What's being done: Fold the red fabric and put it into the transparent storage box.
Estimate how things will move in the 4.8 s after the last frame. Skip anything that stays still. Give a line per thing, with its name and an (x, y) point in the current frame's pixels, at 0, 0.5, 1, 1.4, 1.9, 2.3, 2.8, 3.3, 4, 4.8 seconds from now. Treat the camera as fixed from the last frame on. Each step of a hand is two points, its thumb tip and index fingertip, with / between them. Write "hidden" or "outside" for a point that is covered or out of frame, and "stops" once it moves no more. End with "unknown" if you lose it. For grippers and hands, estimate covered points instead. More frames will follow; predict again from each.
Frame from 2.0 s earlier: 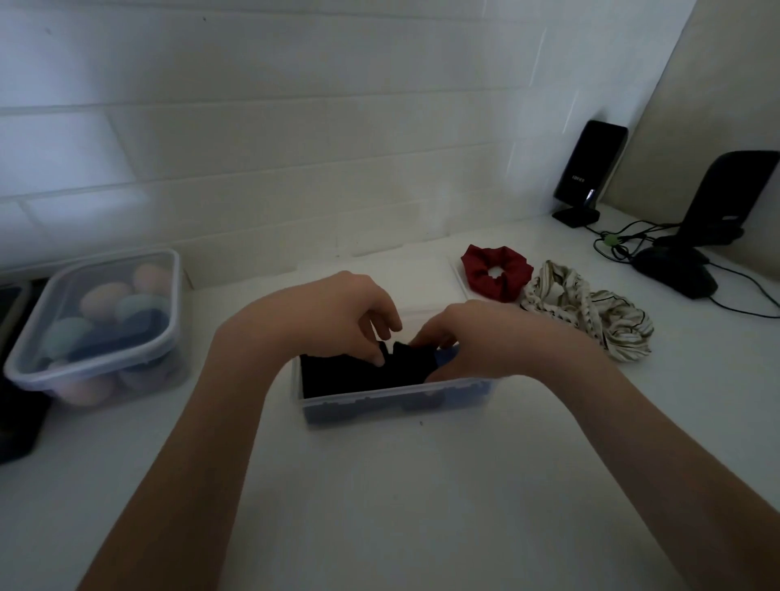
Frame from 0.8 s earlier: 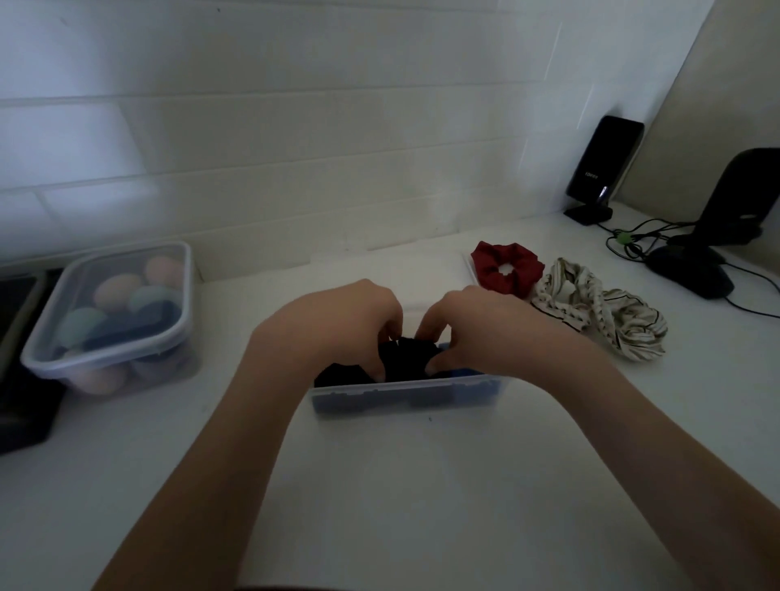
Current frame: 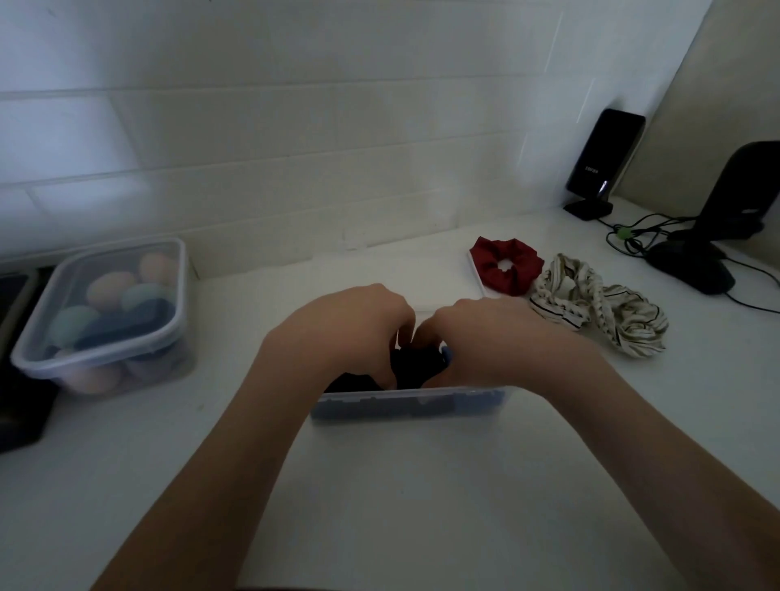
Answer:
red fabric scrunchie: (506, 264) (506, 264) (489, 256) (424, 254) (425, 197) (429, 213) (416, 236) (366, 311) (359, 359) (363, 364)
left hand: (395, 381)/(408, 343) (388, 326)/(397, 313) (401, 267)/(408, 251) (426, 225)/(433, 234) (421, 198)/(434, 180) (434, 238)/(438, 215) (406, 264)/(420, 232) (360, 330)/(371, 284) (353, 348)/(355, 334) (367, 400)/(352, 340)
right hand: (408, 375)/(403, 344) (473, 277)/(465, 283) (498, 262)/(481, 237) (457, 211)/(446, 201) (438, 227)/(448, 230) (441, 222)/(435, 226) (427, 234)/(450, 230) (380, 307)/(372, 284) (354, 395)/(365, 355) (370, 393)/(364, 348)

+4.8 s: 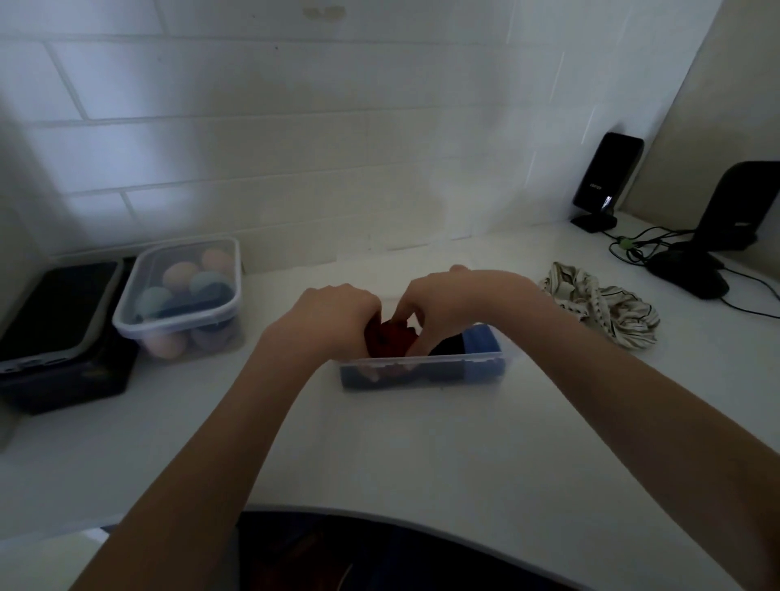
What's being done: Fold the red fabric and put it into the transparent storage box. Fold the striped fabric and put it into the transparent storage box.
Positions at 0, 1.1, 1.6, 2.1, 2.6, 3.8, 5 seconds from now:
white striped fabric: (602, 306) (561, 301) (538, 276) (454, 260) (403, 209) (437, 248) (456, 279)
left hand: (390, 372)/(378, 323) (380, 332)/(392, 299) (433, 282)/(434, 257) (415, 221)/(431, 217) (341, 171)/(364, 157) (437, 243)/(454, 219) (435, 300)/(457, 250)
right hand: (393, 364)/(388, 331) (546, 285)/(549, 260) (535, 248)/(533, 242) (446, 221)/(427, 240) (448, 230)/(433, 240) (428, 227)/(399, 243) (477, 264)/(469, 255)

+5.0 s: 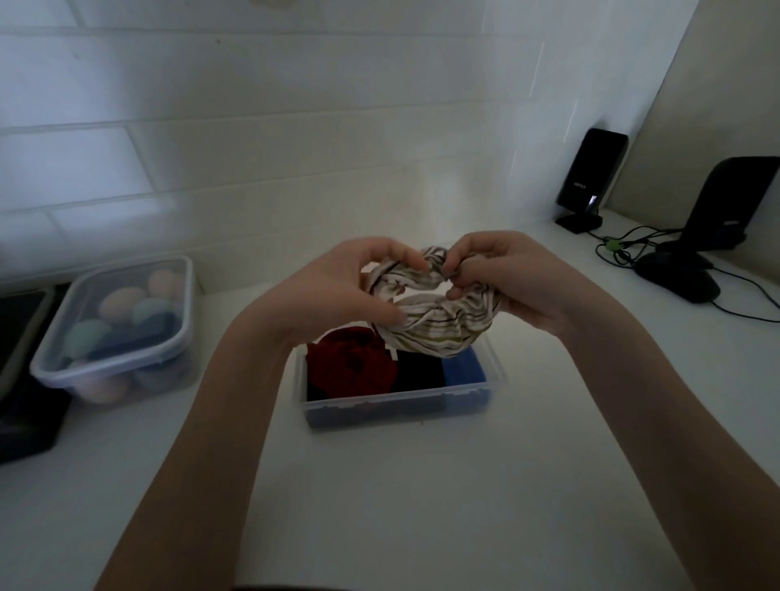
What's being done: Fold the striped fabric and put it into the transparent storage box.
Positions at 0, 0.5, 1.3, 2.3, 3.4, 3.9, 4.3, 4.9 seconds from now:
white striped fabric: (431, 305) (434, 358) (434, 366) (440, 369) stops
left hand: (408, 330)/(431, 272) (411, 375)/(422, 328) (416, 350)/(397, 348) (434, 398)/(394, 354) (421, 376)/(428, 342) (423, 401)/(416, 354) (423, 393)/(415, 348) (419, 385)/(424, 339)
right hand: (455, 283)/(446, 275) (445, 351)/(432, 325) (455, 367)/(428, 345) (466, 345)/(459, 337) (473, 369)/(429, 339) (469, 380)/(427, 339) (475, 374)/(432, 341) (477, 374)/(447, 344)

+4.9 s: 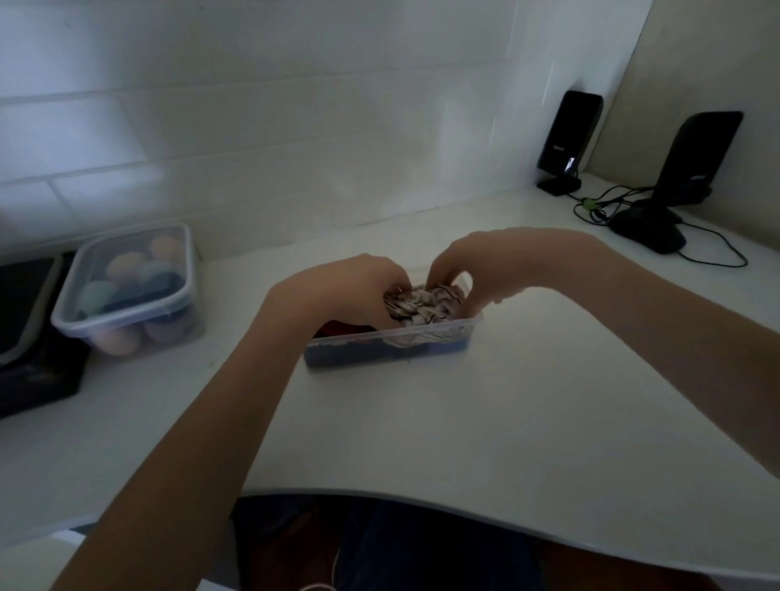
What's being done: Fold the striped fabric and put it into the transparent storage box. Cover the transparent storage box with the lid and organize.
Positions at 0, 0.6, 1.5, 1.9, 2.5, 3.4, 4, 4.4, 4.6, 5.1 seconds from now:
white striped fabric: (425, 310) (418, 312) (408, 296) stops
transparent storage box with hinged lid: (390, 325) (390, 325) (389, 316) (387, 308) (387, 305) (388, 307) (382, 295) (380, 284) (370, 278) (278, 252)
left hand: (406, 327)/(410, 289) (393, 329)/(403, 282) (307, 308)/(292, 264) (321, 262)/(323, 253) (309, 249)/(313, 280) (354, 335)/(331, 259) (361, 324)/(341, 275) (377, 316)/(362, 267) (365, 301)/(352, 271) (297, 278)/(272, 250)
right hand: (457, 315)/(430, 291) (464, 312)/(453, 307) (438, 278)/(451, 265) (443, 274)/(443, 245) (448, 247)/(443, 258) (429, 337)/(429, 265) (427, 304)/(415, 272) (415, 295)/(408, 267) (410, 290)/(396, 267) (328, 261)/(313, 234)

